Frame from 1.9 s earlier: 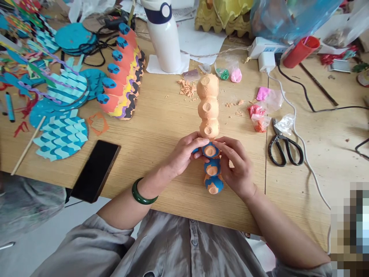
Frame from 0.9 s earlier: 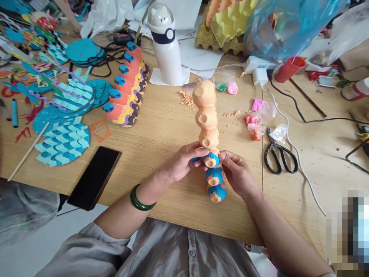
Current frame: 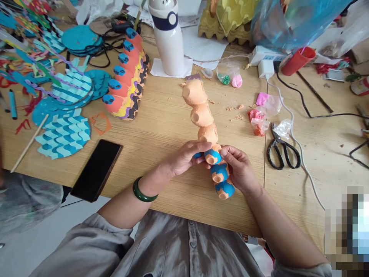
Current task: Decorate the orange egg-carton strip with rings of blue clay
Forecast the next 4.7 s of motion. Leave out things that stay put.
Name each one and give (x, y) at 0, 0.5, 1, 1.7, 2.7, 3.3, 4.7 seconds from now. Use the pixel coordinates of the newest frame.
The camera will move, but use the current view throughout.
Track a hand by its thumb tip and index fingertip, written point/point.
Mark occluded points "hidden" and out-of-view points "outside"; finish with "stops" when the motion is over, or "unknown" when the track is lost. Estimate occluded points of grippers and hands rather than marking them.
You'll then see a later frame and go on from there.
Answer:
orange egg-carton strip with blue rings: (208, 137) (207, 140) (210, 140) (210, 145) (208, 142) (212, 137) (215, 140)
left hand: (216, 144)/(209, 158) (217, 157)/(217, 155) (216, 155)/(215, 157) (217, 161)/(216, 152) (218, 150)/(211, 152) (217, 148)/(210, 147) (213, 151)/(219, 154)
right hand: (219, 149)/(218, 160) (218, 153)/(219, 164) (222, 152)/(224, 163) (215, 151)/(217, 163) (216, 150)/(215, 160) (222, 147)/(221, 155) (228, 146)/(229, 159)

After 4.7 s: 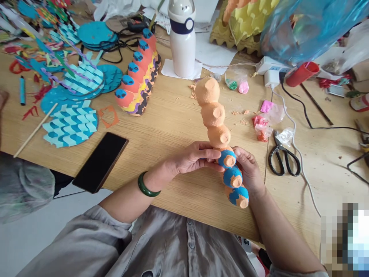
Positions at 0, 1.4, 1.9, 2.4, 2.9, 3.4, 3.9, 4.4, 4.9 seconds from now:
left hand: (221, 151)/(225, 155) (224, 154)/(217, 157) (226, 152)/(217, 154) (230, 159)/(225, 143) (228, 161)/(218, 148) (228, 162)/(217, 150) (229, 156)/(222, 149) (230, 157)/(226, 143) (227, 163)/(223, 137)
right hand: (234, 148)/(233, 161) (229, 152)/(226, 160) (224, 151)/(223, 161) (232, 144)/(227, 151) (233, 142)/(229, 155) (233, 142)/(229, 153) (234, 141)/(225, 155) (235, 142)/(231, 153) (234, 146)/(232, 158)

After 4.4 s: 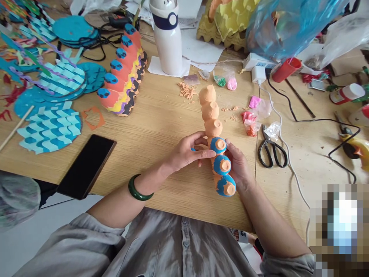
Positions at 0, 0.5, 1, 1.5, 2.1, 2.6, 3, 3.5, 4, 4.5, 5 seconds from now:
orange egg-carton strip with blue rings: (216, 138) (214, 138) (215, 138) (204, 135) stops
lump of blue clay: (193, 149) (193, 150) (194, 151) hidden hidden (201, 145) (211, 146) (210, 151) (213, 151) (209, 151) (208, 147)
left hand: (219, 153)/(216, 139) (218, 159)/(213, 133) (218, 157)/(216, 138) (212, 145)/(206, 138) (208, 137)/(200, 128) (206, 135)/(217, 126) (217, 150)/(219, 140) (216, 144)/(210, 150) (219, 146)/(210, 149) (217, 147)/(211, 144) (218, 148)/(213, 146)
right hand: (224, 137)/(221, 148) (223, 141)/(222, 153) (220, 142)/(216, 153) (214, 144)/(211, 143) (213, 149)/(206, 146) (209, 153)/(210, 144) (213, 151)/(215, 151) (209, 154)/(212, 151) (213, 153)/(212, 148) (214, 152)/(214, 153) (213, 152)/(214, 149)

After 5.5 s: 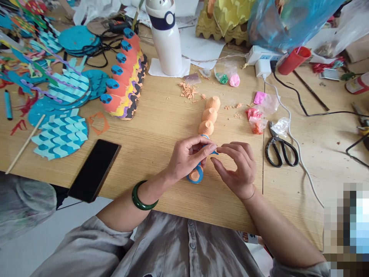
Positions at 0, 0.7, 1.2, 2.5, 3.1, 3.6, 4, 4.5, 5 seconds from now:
lump of blue clay: (212, 151) (199, 136) (193, 136) (196, 145) (194, 145) (193, 145) (196, 150) (196, 151) (187, 137)
small pinch of blue clay: hidden (224, 144) (227, 141) (214, 152) hidden hidden hidden (216, 151) (219, 144)
left hand: (220, 147)/(215, 149) (201, 127)/(207, 130) (199, 124)/(201, 134) (218, 146)/(213, 149) (211, 144)/(215, 141) (212, 142)/(211, 144) (217, 148)/(216, 154) (220, 149)/(207, 162) (205, 133)/(205, 137)
right hand: (214, 155)/(215, 152) (225, 145)/(225, 145) (231, 141)/(227, 142) (218, 146)/(217, 155) (228, 139)/(214, 142) (227, 140)/(214, 141) (219, 147)/(210, 145) (216, 155)/(214, 145) (218, 143)/(219, 141)

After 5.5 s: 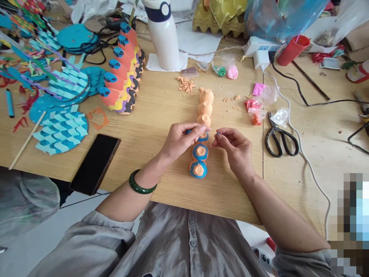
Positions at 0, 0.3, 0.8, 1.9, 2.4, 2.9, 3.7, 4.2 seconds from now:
orange egg-carton strip with blue rings: (202, 132) (202, 132) (202, 132) (203, 130) (216, 137) (220, 133) (213, 130) (213, 129)
lump of blue clay: (188, 132) (197, 146) (193, 138) (185, 129) (194, 138) (198, 143) hidden hidden
left hand: (207, 126)/(211, 131) (214, 141)/(220, 136) (208, 130)/(212, 125) (209, 133)/(200, 126) (208, 129)/(209, 128) (223, 143)/(217, 143) (218, 138)/(211, 139) (216, 135)/(214, 135)
right hand: (216, 133)/(217, 132) (216, 136)/(219, 132) (217, 133)/(220, 134) (217, 134)/(218, 138) (223, 129)/(222, 133) (228, 128)/(228, 131) (223, 133)/(222, 130) (224, 136)/(223, 135)

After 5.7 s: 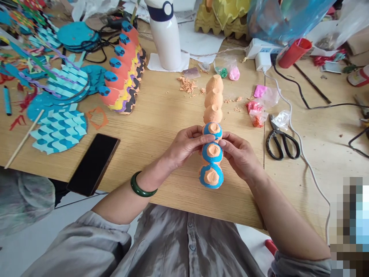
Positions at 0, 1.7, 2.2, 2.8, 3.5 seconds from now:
orange egg-carton strip with blue rings: (213, 129) (215, 138) (217, 131) (219, 125) (222, 124)
left hand: (216, 136)/(209, 137) (214, 129)/(203, 145) (212, 128)/(202, 143) (215, 137)/(211, 135) (221, 148)/(214, 142)
right hand: (217, 139)/(214, 138) (218, 144)/(213, 154) (226, 139)/(215, 149) (217, 146)/(214, 143) (227, 137)/(222, 146)

